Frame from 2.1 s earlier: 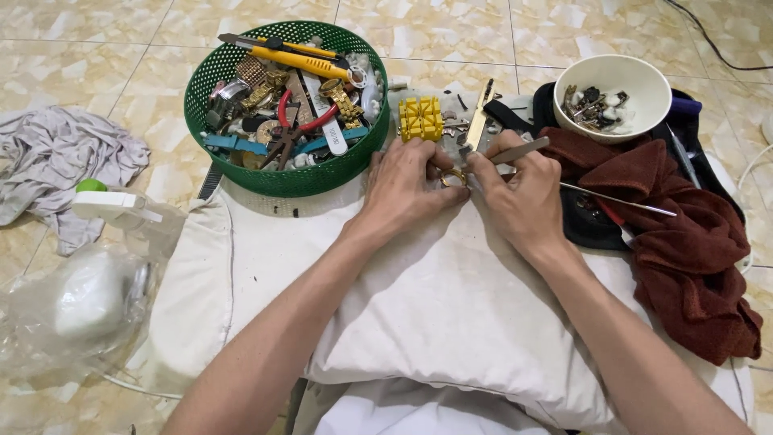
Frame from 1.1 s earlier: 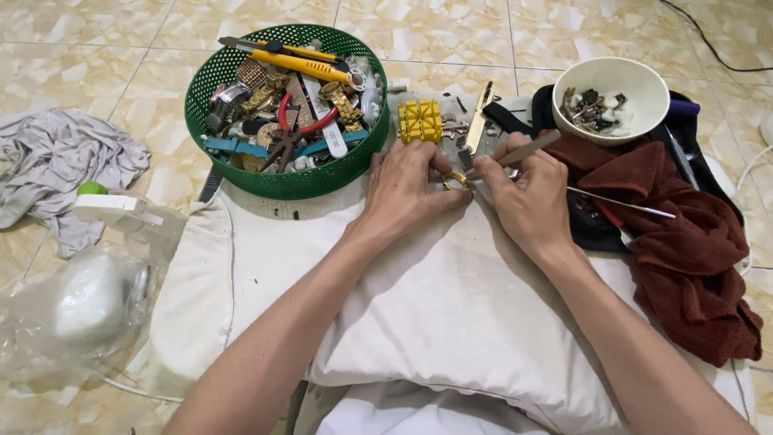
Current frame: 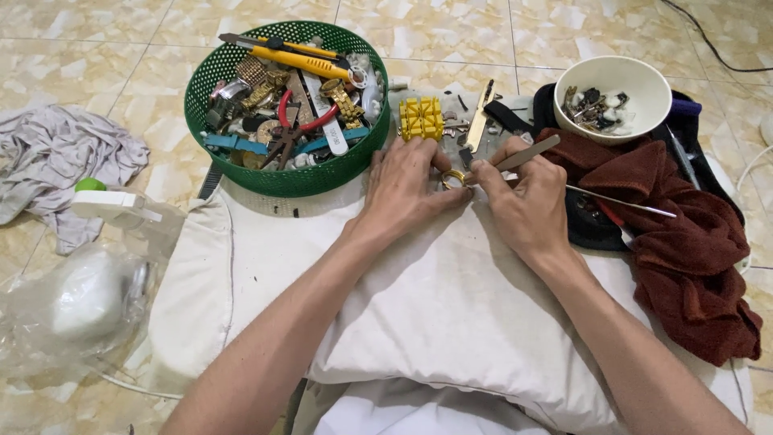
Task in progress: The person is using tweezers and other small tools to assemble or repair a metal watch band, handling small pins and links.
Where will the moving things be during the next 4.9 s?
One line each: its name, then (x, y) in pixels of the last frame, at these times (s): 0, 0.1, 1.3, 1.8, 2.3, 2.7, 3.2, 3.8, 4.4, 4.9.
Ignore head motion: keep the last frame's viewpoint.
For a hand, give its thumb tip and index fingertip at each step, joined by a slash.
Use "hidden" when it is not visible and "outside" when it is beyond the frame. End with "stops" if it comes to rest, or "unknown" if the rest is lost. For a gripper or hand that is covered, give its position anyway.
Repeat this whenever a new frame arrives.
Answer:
metal tweezers: (518, 158) (518, 155) (515, 159) (510, 155) (507, 153) (507, 147) (521, 151) (507, 154) (517, 154) (517, 157)
right hand: (478, 164)/(483, 173) (481, 161)/(485, 172) (479, 162)/(485, 170) (474, 158)/(481, 164) (472, 155)/(479, 162) (463, 150)/(471, 154) (483, 153)/(483, 164) (472, 152)/(476, 161) (487, 153)/(488, 163) (482, 159)/(485, 167)

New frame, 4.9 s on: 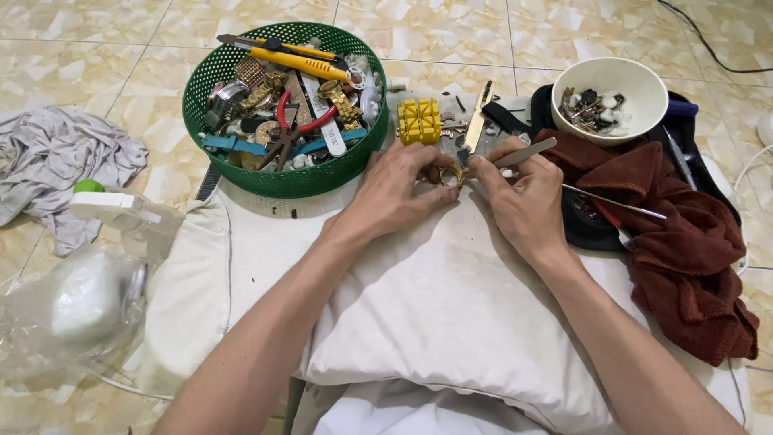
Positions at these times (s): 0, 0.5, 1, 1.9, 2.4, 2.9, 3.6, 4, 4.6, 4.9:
metal tweezers: (515, 157) (513, 161) (515, 159) (512, 162) (504, 162) (494, 163) (497, 156) (503, 159) (518, 153) (525, 150)
right hand: (479, 159)/(482, 167) (478, 160)/(482, 170) (477, 161)/(482, 171) (470, 163)/(475, 175) (463, 165)/(470, 171) (456, 165)/(463, 169) (459, 164)/(465, 169) (461, 171)/(466, 175) (483, 162)/(489, 172) (491, 151)/(492, 159)

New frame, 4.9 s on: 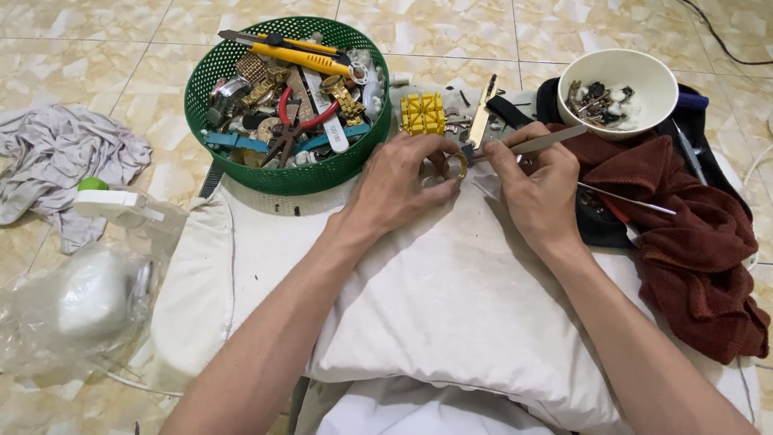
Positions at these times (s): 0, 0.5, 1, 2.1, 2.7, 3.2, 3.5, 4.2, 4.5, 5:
metal tweezers: (531, 145) (542, 140) (541, 138) (529, 144) (516, 151) (511, 156) (513, 155) (509, 153) (500, 156) (501, 155)
left hand: (459, 181)/(460, 152) (437, 142)/(447, 139) (443, 143)/(461, 142) (455, 161)/(456, 147) (445, 178)/(451, 150) (446, 177)/(455, 149) stops
right hand: (496, 146)/(497, 154) (505, 139)/(502, 146) (506, 135)/(504, 142) (494, 136)/(490, 147) (476, 165)/(475, 150) (480, 165)/(473, 155) (481, 163)/(476, 153) (477, 158)/(476, 149) (468, 159)/(465, 150) (471, 160)/(468, 151)

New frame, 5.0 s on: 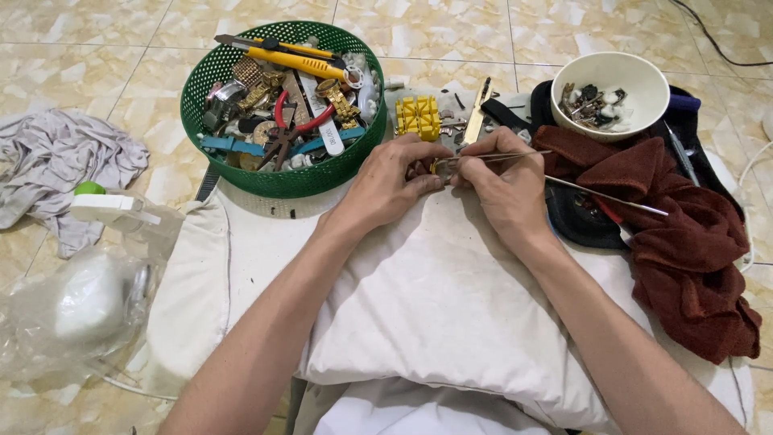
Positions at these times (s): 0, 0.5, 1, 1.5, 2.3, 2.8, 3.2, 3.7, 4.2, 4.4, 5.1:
metal tweezers: (494, 157) (495, 156) (492, 158) (511, 158) (508, 157) (509, 162) (521, 160) (534, 148) (513, 143) (522, 141) (504, 146)
gold watch case: (442, 168) (443, 168) (444, 169) (447, 172) (447, 170) (449, 171) (451, 170) (434, 148) (434, 148) (435, 149) (440, 156)
left hand: (442, 181)/(452, 151) (442, 181)/(455, 152) (442, 183)/(455, 155) (442, 182)/(453, 155) (446, 181)/(455, 156) (448, 180)/(455, 157) (448, 182)/(454, 159) (434, 155)/(436, 129) (437, 155)/(436, 130) (436, 157)/(435, 133) (443, 165)/(442, 140)
right hand: (465, 162)/(462, 154) (465, 162)/(461, 154) (460, 167)/(455, 159) (479, 165)/(476, 162) (474, 162)/(468, 157) (480, 165)/(475, 160) (483, 165)/(480, 162) (492, 137)/(497, 141) (481, 135)/(483, 136) (490, 129)/(487, 134) (471, 136)/(466, 145)

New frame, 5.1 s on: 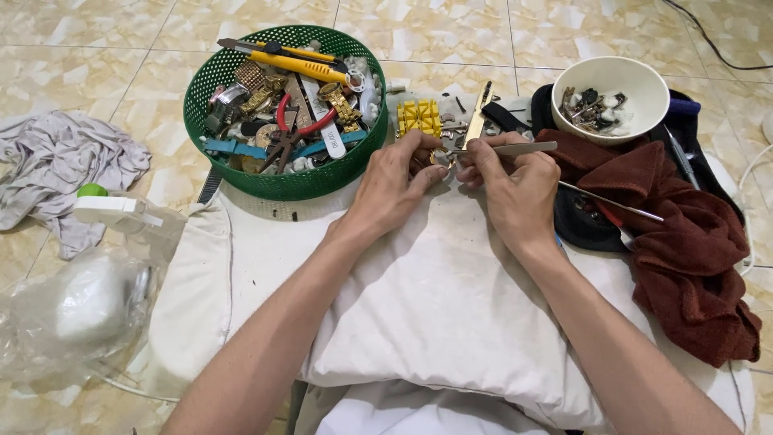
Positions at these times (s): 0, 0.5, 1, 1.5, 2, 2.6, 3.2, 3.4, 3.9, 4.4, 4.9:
right hand: (472, 140)/(467, 149) (463, 143)/(461, 149) (473, 147)/(466, 160) (478, 148)/(471, 160) (478, 142)/(472, 153) (473, 147)/(465, 162) (474, 146)/(467, 161) (474, 152)/(467, 165) (471, 152)/(466, 162) (475, 148)/(467, 161) (479, 147)/(472, 161)

